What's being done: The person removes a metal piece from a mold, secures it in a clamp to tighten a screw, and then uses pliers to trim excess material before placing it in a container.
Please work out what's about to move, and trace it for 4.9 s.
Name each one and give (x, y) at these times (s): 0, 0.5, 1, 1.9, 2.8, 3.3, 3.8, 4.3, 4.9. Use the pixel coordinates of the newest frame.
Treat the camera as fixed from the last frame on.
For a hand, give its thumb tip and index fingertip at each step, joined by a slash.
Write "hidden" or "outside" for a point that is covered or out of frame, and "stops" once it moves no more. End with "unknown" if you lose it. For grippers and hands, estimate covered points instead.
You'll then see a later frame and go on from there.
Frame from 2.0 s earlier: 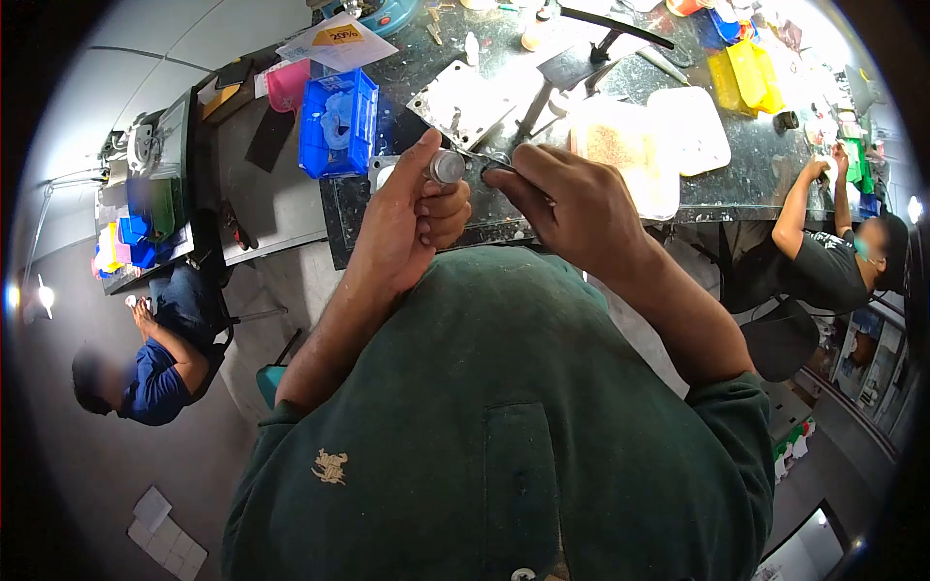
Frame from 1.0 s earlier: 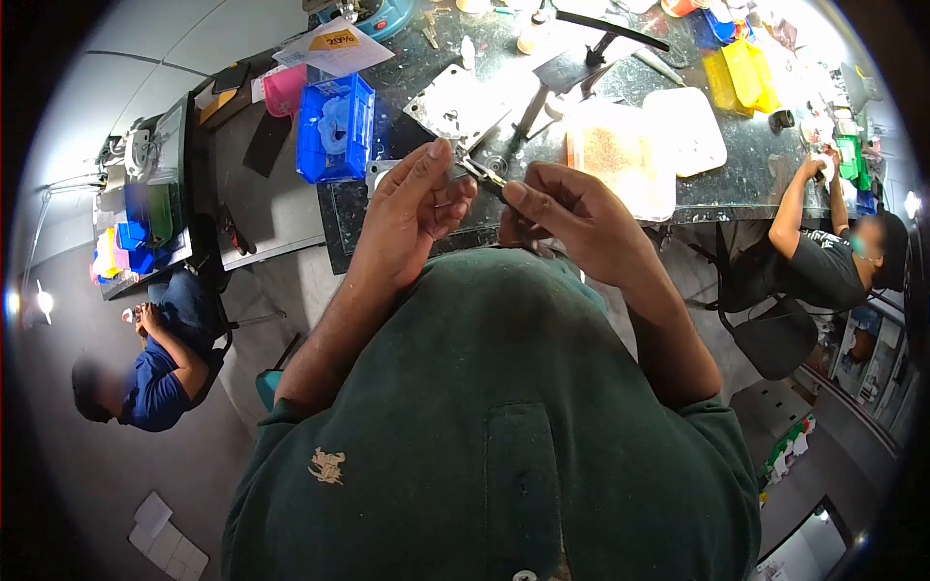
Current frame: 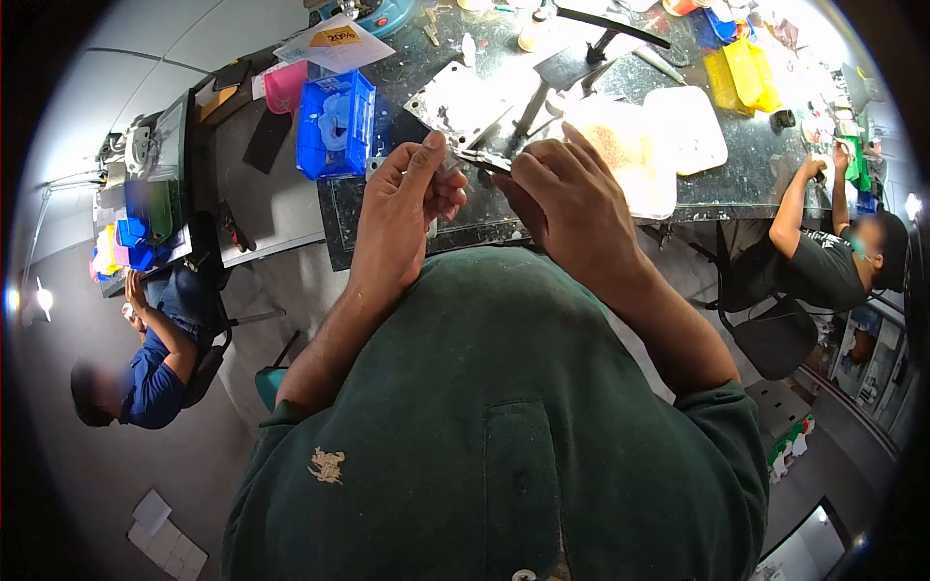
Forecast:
metal pliers: (497, 166) (496, 175) (504, 224) (493, 161) (497, 201) (509, 218) (505, 179) (497, 179) (481, 184)
small metal cylinder: (445, 166) (448, 166) (454, 208) (443, 158) (447, 185) (452, 207) (452, 178) (447, 176) (439, 175)
crumpled aluminium piece: (452, 151) (450, 147) (460, 180) (450, 145) (456, 159) (461, 178) (452, 159) (440, 160) (435, 156)
left hand: (433, 141)/(445, 160) (432, 144)/(453, 165) (420, 172)/(466, 198) (430, 140)/(447, 157) (418, 152)/(461, 181) (428, 163)/(478, 185) (428, 162)/(454, 163) (437, 164)/(448, 167) (423, 158)/(443, 162)
right hand: (513, 190)/(515, 173) (495, 196)/(509, 193) (516, 189)/(497, 228) (501, 183)/(519, 178) (510, 171)/(501, 207) (515, 188)/(493, 225) (515, 196)/(527, 198) (506, 203)/(515, 189) (488, 201)/(509, 206)

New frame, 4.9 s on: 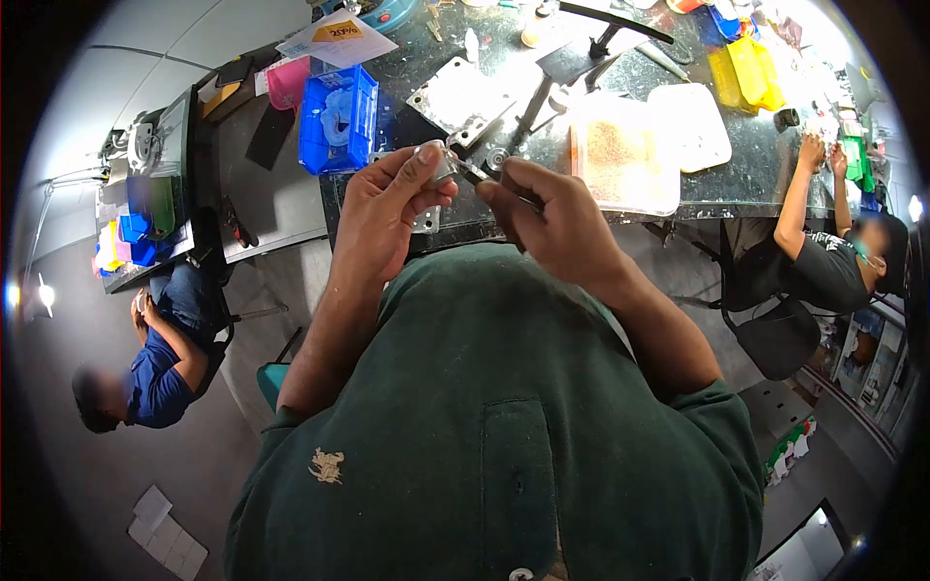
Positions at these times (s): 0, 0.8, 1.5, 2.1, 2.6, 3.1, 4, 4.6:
metal pliers: (482, 177) (509, 204) (630, 136) (663, 145) (678, 152) (697, 151) (721, 226) (770, 307)
small metal cylinder: (440, 168) (450, 185) (597, 137) (640, 137) (664, 149) (681, 152) (699, 228) (759, 310)
crumpled aluminium piece: (436, 150) (457, 159) (585, 133) (622, 130) (624, 122) (624, 123) (660, 187) (748, 298)
left hand: (424, 151)/(445, 155) (421, 159)/(468, 165) (576, 124)/(588, 136) (627, 141)/(620, 128) (634, 140)/(634, 114) (628, 123)/(627, 124) (662, 159)/(672, 188) (753, 323)/(763, 304)
right hand: (489, 194)/(511, 200) (516, 171)/(501, 208) (600, 152)/(620, 145) (653, 156)/(662, 152) (671, 164)/(673, 155) (685, 155)/(680, 152) (725, 234)/(708, 204) (764, 316)/(762, 292)

